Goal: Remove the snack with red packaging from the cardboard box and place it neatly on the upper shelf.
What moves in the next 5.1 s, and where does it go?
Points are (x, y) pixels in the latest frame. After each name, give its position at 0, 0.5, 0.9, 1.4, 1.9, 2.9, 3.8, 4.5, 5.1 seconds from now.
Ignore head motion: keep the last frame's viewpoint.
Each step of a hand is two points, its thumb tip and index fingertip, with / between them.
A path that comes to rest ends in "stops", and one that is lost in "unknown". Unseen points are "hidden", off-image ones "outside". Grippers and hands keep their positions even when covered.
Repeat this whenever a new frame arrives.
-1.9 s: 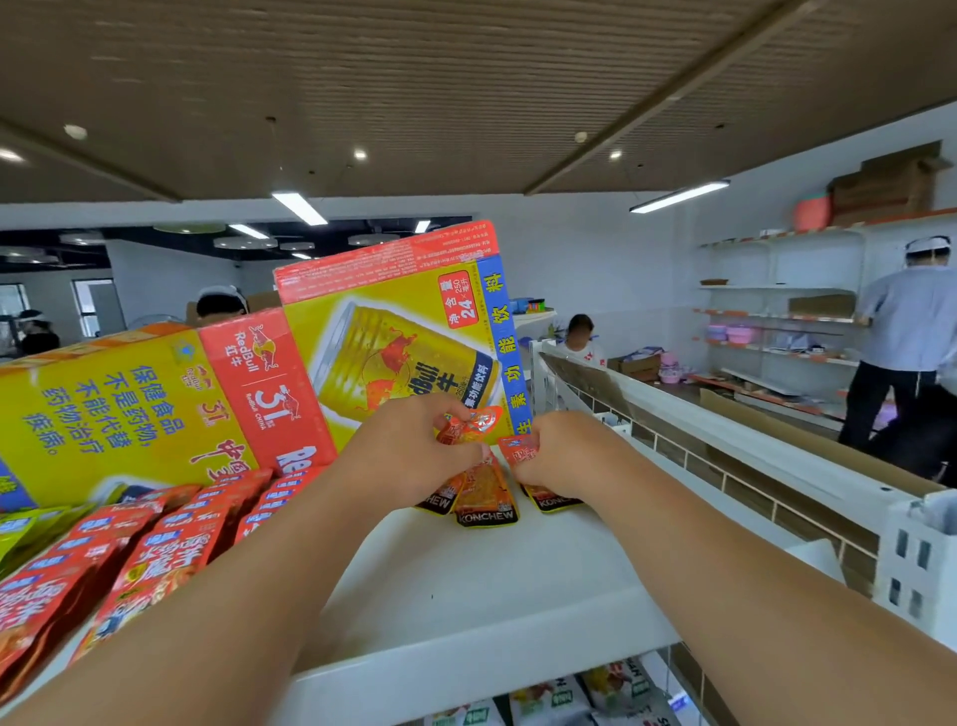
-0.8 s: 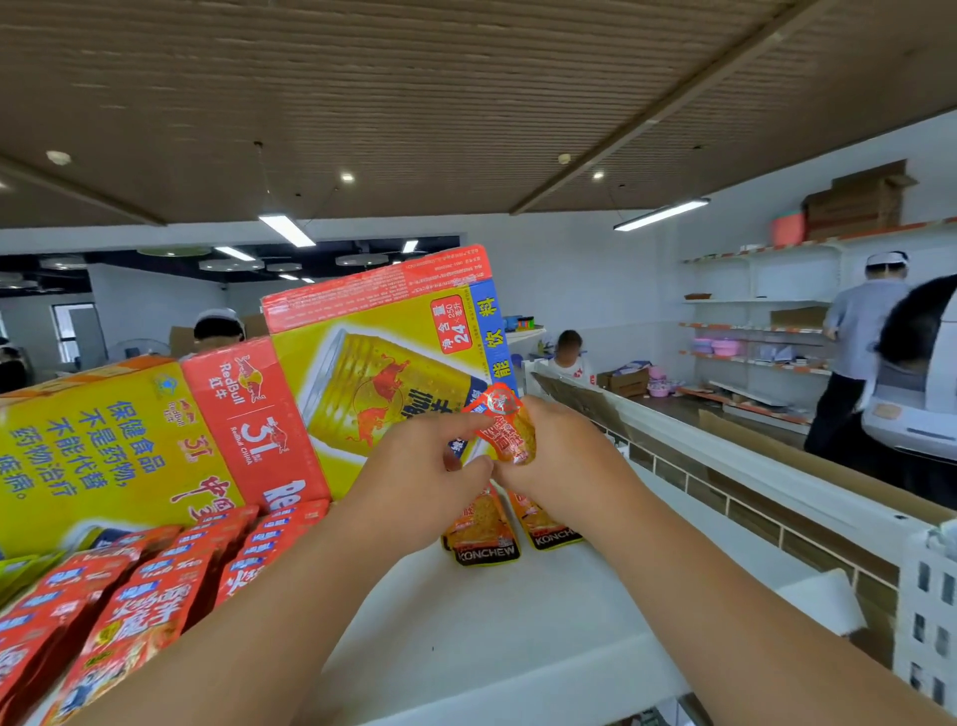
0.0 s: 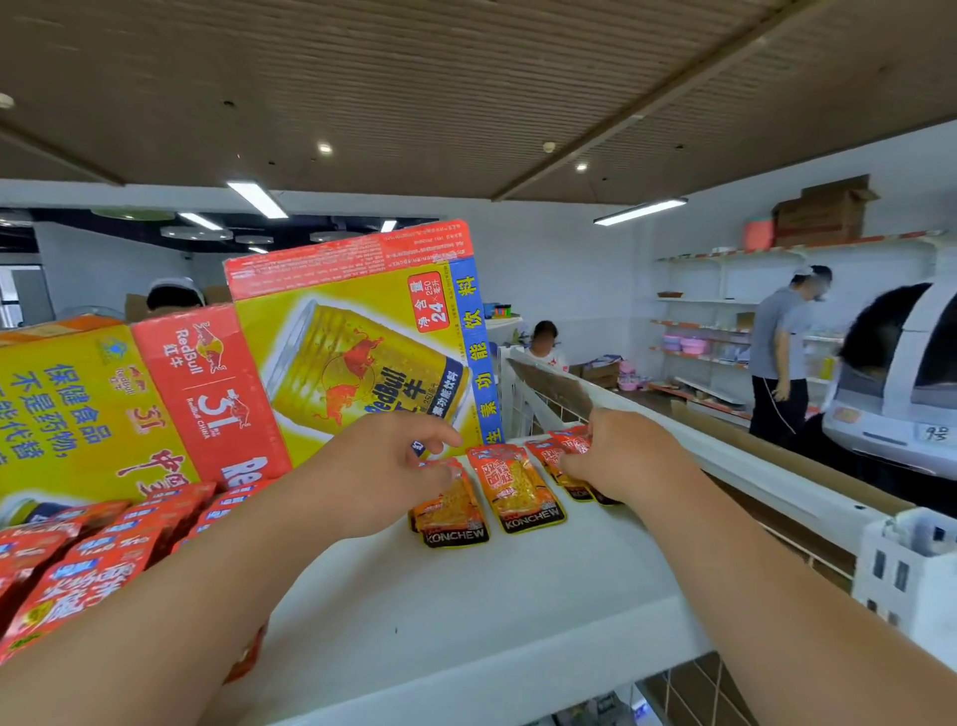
red Konchew snack packet: (570, 458) (565, 456) (561, 455) (565, 457) (572, 468) (461, 531) hidden hidden hidden
left hand: (455, 464)/(465, 443) (472, 476)/(482, 463) (466, 485)/(481, 469) (465, 487)/(480, 473) (463, 489)/(479, 474) (249, 462)/(274, 394) unknown
right hand: (557, 453)/(589, 434) (545, 453)/(579, 432) (539, 457)/(575, 432) (553, 463)/(583, 443) (557, 442)/(586, 439) (342, 434)/(373, 401) unknown

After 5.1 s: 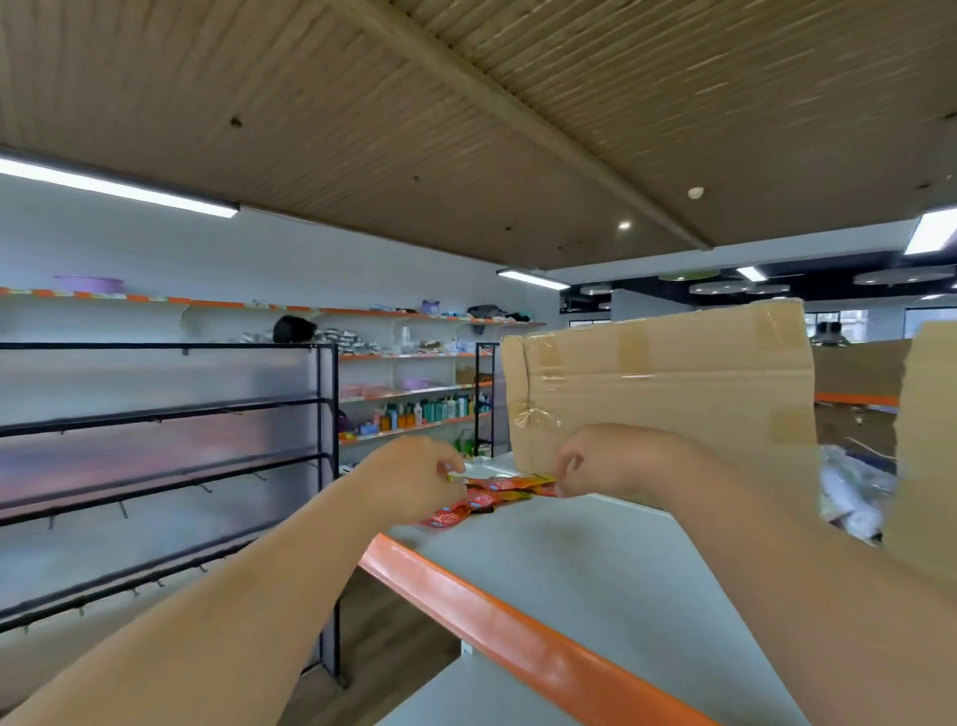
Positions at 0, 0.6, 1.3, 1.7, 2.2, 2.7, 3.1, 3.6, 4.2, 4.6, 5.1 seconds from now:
red Konchew snack packet: hidden (478, 493) (492, 452) (553, 517) (556, 520) (557, 518) (559, 521) (583, 507) outside hidden hidden
red Konchew snack packet: hidden hidden (452, 458) (467, 498) (464, 495) (471, 499) (471, 491) (487, 476) (829, 576) hidden hidden
left hand: (464, 484)/(467, 468) (451, 483)/(468, 478) (433, 429)/(437, 440) (443, 451)/(450, 452) (460, 499)/(477, 488) (467, 510)/(485, 489) (468, 502)/(479, 483) (488, 488)/(494, 470) (835, 613)/(834, 578) unknown
right hand: (553, 491)/(560, 487) (484, 514)/(473, 485) (505, 428)/(494, 433) (548, 488)/(555, 485) (525, 521)/(532, 493) (531, 525)/(539, 497) (531, 522)/(538, 497) (561, 506)/(567, 482) outside unknown

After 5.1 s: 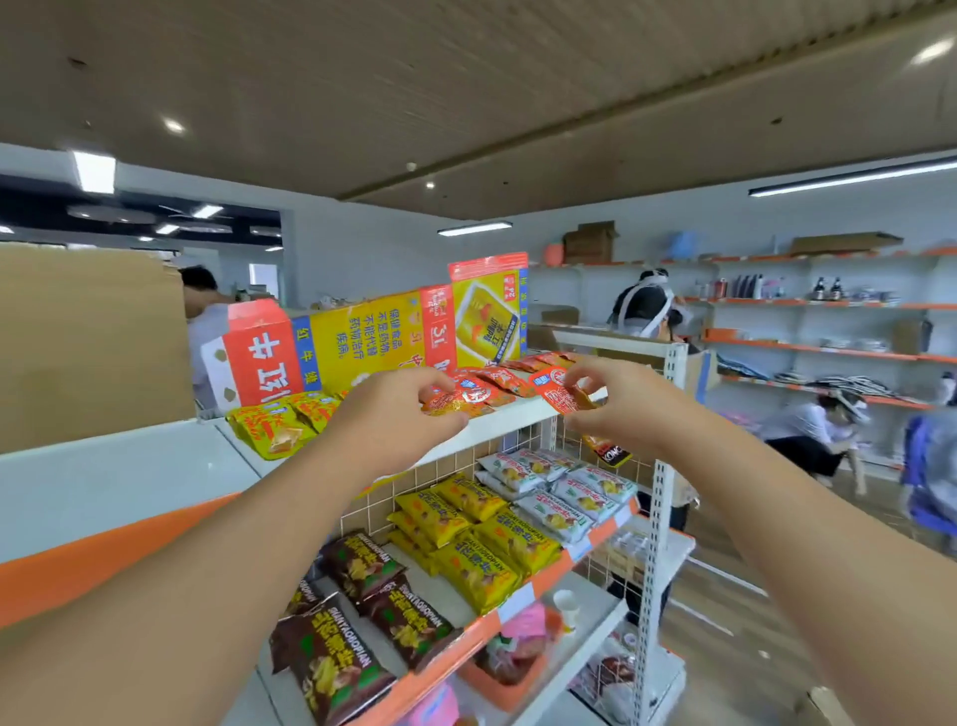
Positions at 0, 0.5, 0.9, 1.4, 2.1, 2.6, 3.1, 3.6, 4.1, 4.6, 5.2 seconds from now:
red Konchew snack packet: (576, 413) (612, 388) (601, 361) (614, 353) (600, 344) (575, 355) (560, 361) (564, 361) (558, 364) (566, 365) (576, 366)
red Konchew snack packet: (455, 397) (517, 361) (536, 343) (560, 339) (562, 335) (547, 340) (543, 337) (546, 339) (547, 339) (549, 339) (555, 341)
left hand: (468, 412)/(458, 387) (526, 372)/(519, 351) (542, 351)/(537, 333) (567, 347)/(560, 330) (567, 340)/(556, 330) (553, 344)/(541, 337) (549, 340)/(537, 335) (553, 343)/(540, 339) (554, 343)/(542, 339) (556, 342)/(544, 339) (549, 339)/(549, 332)
right hand: (563, 418)/(559, 384) (603, 392)/(599, 366) (596, 367)/(594, 344) (606, 357)/(603, 338) (588, 348)/(584, 338) (565, 359)/(563, 356) (548, 362)/(557, 364) (549, 363)/(566, 365) (548, 366)/(554, 368) (553, 353)/(559, 359) (559, 341)/(557, 344)

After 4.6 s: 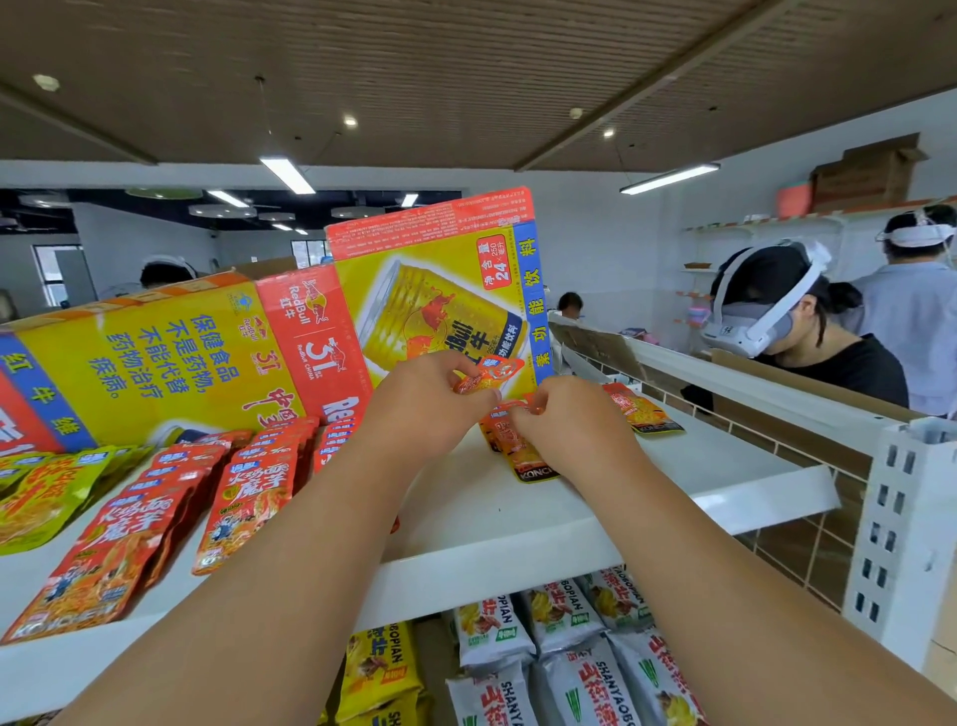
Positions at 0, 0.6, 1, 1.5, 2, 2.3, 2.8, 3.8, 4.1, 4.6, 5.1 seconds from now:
red Konchew snack packet: (519, 440) (522, 451) (522, 451) (536, 448) (541, 446) (542, 446) (544, 443) (544, 445) (542, 444) (536, 438) (535, 438)
red Konchew snack packet: (487, 376) (504, 380) (519, 363) (594, 353) (569, 406) (570, 411) (574, 414) (573, 416) (582, 425) stops
left hand: (499, 384)/(481, 374) (476, 378)/(492, 357) (479, 382)/(503, 360) (533, 446)/(543, 410) (540, 468)/(547, 421) (541, 471)/(549, 426) (544, 469)/(555, 426) (541, 474)/(548, 431) (542, 471)/(545, 429) (553, 473)/(562, 437) (552, 469)/(564, 435)
right hand: (510, 403)/(534, 414) (515, 381)/(523, 384) (498, 393)/(542, 339) (581, 382)/(605, 382) (560, 424)/(602, 427) (557, 426)/(593, 427) (556, 428)/(586, 424) (563, 439)/(589, 435) (572, 419)/(599, 421) (523, 377)/(499, 388) (492, 399)/(488, 400)

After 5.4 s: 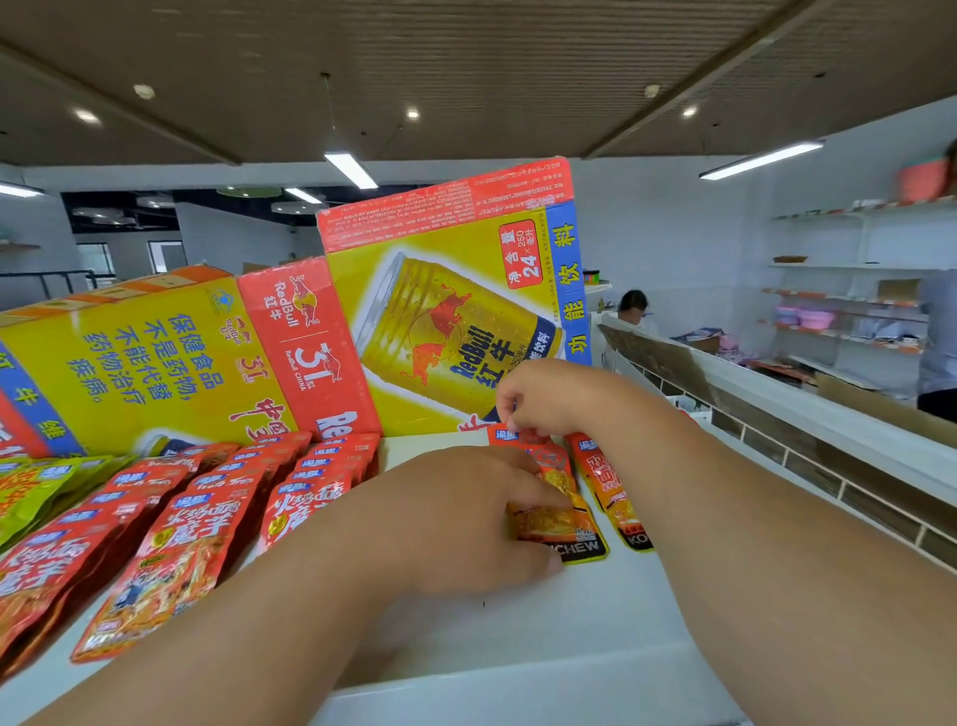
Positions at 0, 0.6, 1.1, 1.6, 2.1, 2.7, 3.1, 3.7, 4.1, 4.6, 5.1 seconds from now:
red Konchew snack packet: (550, 497) (546, 499) (545, 493) (539, 503) (515, 510) hidden hidden hidden hidden hidden hidden
left hand: (566, 545)/(592, 492) (557, 543)/(578, 489) (550, 534)/(574, 485) (544, 493)/(549, 435) (456, 443)/(456, 348) outside unknown
right hand: (514, 419)/(509, 426) (521, 408)/(509, 421) (533, 407)/(520, 419) (523, 396)/(525, 405) (500, 407)/(503, 364) outside unknown

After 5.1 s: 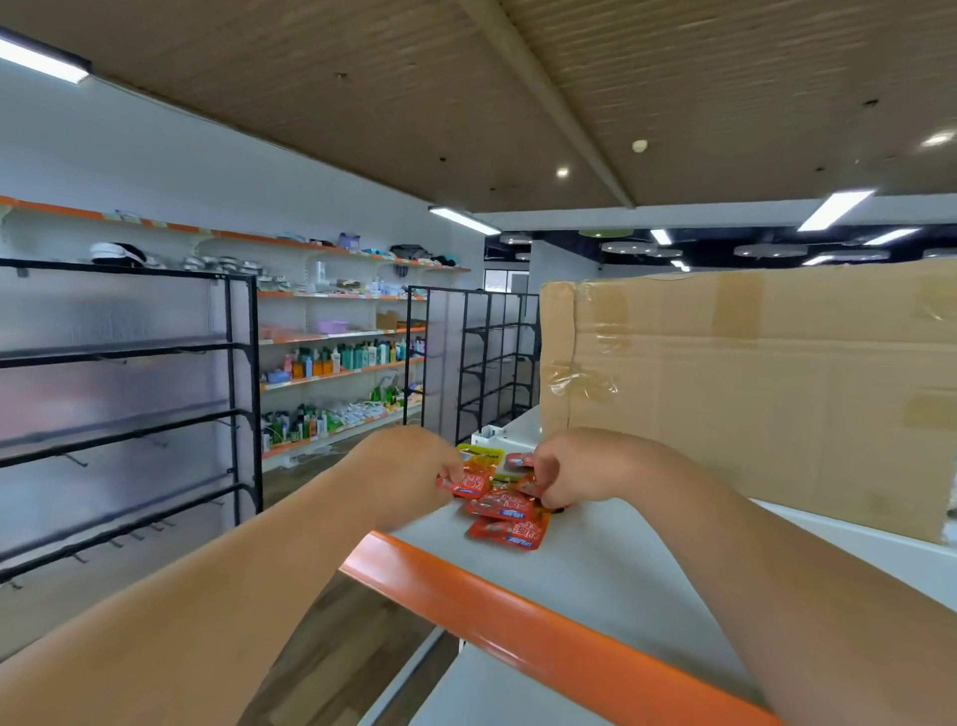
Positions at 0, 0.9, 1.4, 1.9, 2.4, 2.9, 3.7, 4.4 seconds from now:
red Konchew snack packet: (468, 482) (624, 454) (645, 549) (648, 549) (668, 559) (709, 566) hidden hidden
red Konchew snack packet: (522, 482) (755, 460) (799, 576) (813, 570) (810, 570) (870, 579) hidden hidden
left hand: (448, 486)/(462, 478) (633, 368)/(640, 385) (724, 550)/(671, 525) (698, 553)/(700, 514) (704, 553)/(694, 518) (753, 559)/(744, 518) unknown
right hand: (546, 502)/(549, 496) (739, 385)/(737, 392) (747, 556)/(800, 557) (780, 578)/(785, 543) (801, 580)/(766, 533) (862, 589)/(835, 541) unknown

